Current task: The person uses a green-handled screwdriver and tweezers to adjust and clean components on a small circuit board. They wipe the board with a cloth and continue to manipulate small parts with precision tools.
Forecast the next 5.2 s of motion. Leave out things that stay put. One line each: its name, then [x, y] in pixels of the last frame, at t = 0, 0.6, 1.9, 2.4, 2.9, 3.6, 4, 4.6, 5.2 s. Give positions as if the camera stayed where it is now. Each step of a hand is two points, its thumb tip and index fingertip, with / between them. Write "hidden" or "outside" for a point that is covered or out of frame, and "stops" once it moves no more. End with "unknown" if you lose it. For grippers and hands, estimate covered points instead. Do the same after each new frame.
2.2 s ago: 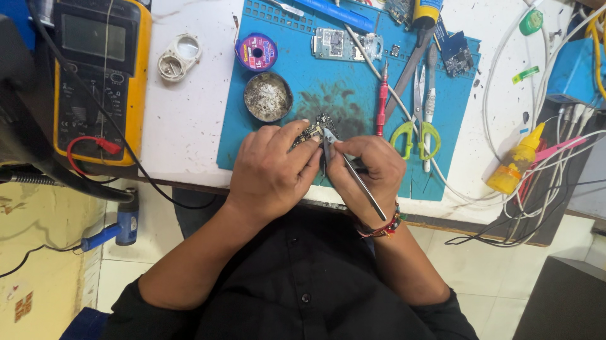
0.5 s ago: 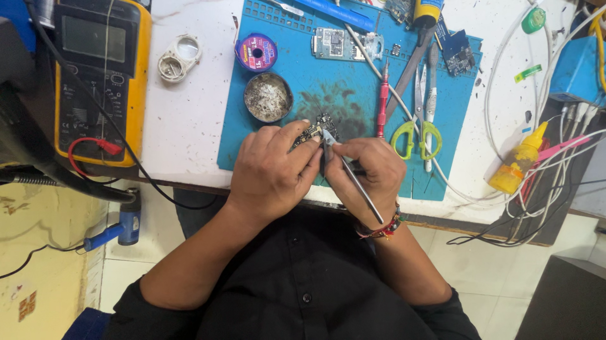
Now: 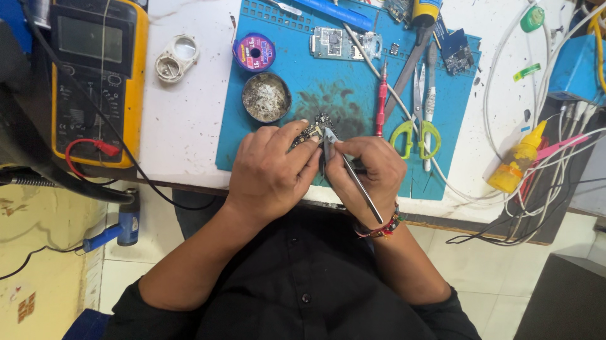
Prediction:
metal tweezers: [356, 181] [355, 180] [355, 178] [354, 180] [352, 180] [351, 182] [352, 182] [380, 174] [364, 175]
stained light blue cloth: [329, 140] [328, 138] [328, 138] [327, 138] [328, 137] [327, 139] [327, 140] [346, 143] [330, 143]
left hand: [317, 157]/[314, 142] [316, 157]/[313, 143] [317, 156]/[314, 142] [317, 155]/[314, 142] [317, 156]/[314, 142] [316, 156]/[313, 143] [316, 156]/[313, 143] [299, 142]/[308, 108] [315, 150]/[305, 121]
right hand: [333, 152]/[341, 147] [333, 150]/[339, 145] [334, 151]/[339, 146] [332, 152]/[339, 146] [330, 152]/[337, 146] [331, 153]/[337, 147] [333, 153]/[339, 148] [357, 143]/[364, 140] [338, 150]/[345, 146]

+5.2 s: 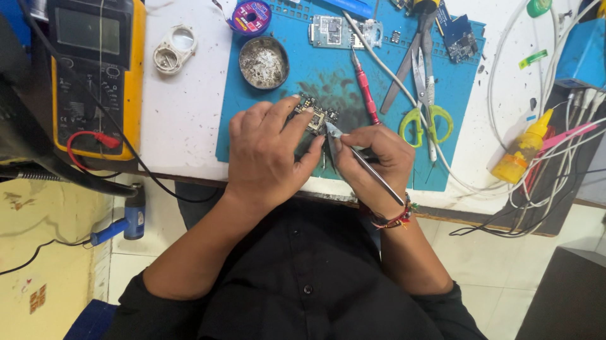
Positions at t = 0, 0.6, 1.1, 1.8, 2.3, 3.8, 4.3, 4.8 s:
metal tweezers: [367, 167] [367, 166] [366, 165] [364, 164] [362, 168] [363, 168] [361, 169] [382, 182]
stained light blue cloth: [333, 135] [334, 133] [334, 129] [333, 129] [334, 131] [332, 132] [332, 131] [331, 165]
left hand: [318, 142]/[307, 113] [318, 141]/[310, 113] [319, 141]/[311, 112] [319, 142]/[310, 112] [319, 142]/[310, 112] [318, 141]/[310, 112] [318, 142]/[310, 112] [320, 157]/[328, 134]
right hand: [341, 142]/[348, 138] [341, 142]/[347, 137] [340, 141]/[346, 136] [340, 143]/[346, 137] [341, 144]/[347, 138] [339, 143]/[345, 138] [338, 144]/[345, 138] [352, 158]/[347, 155]

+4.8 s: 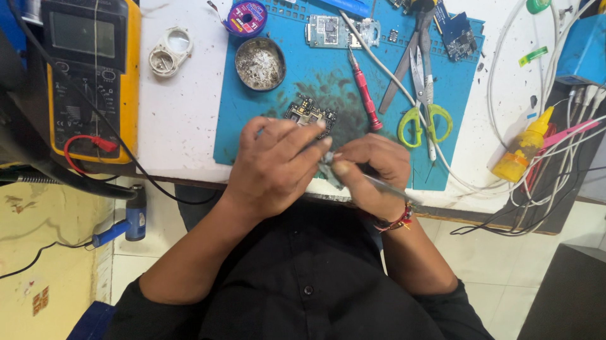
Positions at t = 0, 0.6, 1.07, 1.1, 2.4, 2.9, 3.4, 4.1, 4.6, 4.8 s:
metal tweezers: [381, 184] [383, 148] [371, 150] [372, 150] [370, 152] stops
stained light blue cloth: [329, 168] [180, 94] [185, 96] stops
left hand: [318, 160]/[325, 137] [224, 125]/[205, 134] [317, 146]/[318, 128] stops
right hand: [350, 161]/[345, 158] [382, 132]/[368, 125] [351, 140]/[356, 129] stops

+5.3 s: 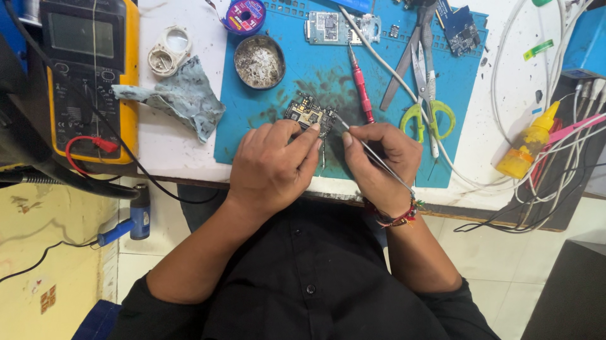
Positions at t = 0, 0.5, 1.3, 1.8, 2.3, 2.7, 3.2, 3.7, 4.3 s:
small circuit board: [311, 114] [310, 114] [321, 121] [315, 124] stops
left hand: [318, 145]/[318, 129] [318, 145]/[318, 129] [303, 141]/[317, 97] [327, 143]/[306, 88] [325, 143]/[308, 89] [323, 142]/[310, 93] stops
right hand: [349, 136]/[355, 132] [347, 136]/[353, 131] [356, 132]/[364, 123] [347, 137]/[353, 127] [339, 138]/[346, 127] [339, 137]/[346, 127] [340, 135]/[347, 124] [340, 136]/[346, 126] [345, 135]/[356, 125]

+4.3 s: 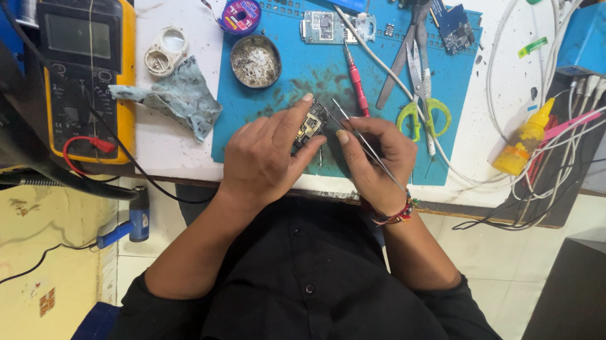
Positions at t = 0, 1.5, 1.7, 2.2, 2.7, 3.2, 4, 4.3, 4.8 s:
metal tweezers: [368, 148] [243, 129] [247, 127] [251, 125] [254, 125] [255, 126] [267, 130] stops
green-handled screwdriver: hidden hidden hidden [443, 148] [448, 141] [436, 152] [361, 160] stops
left hand: [321, 141]/[308, 95] [288, 133]/[283, 124] [291, 131]/[287, 123] [294, 129]/[289, 120] [296, 129]/[290, 118] [296, 127]/[290, 117] [296, 126]/[293, 121] stops

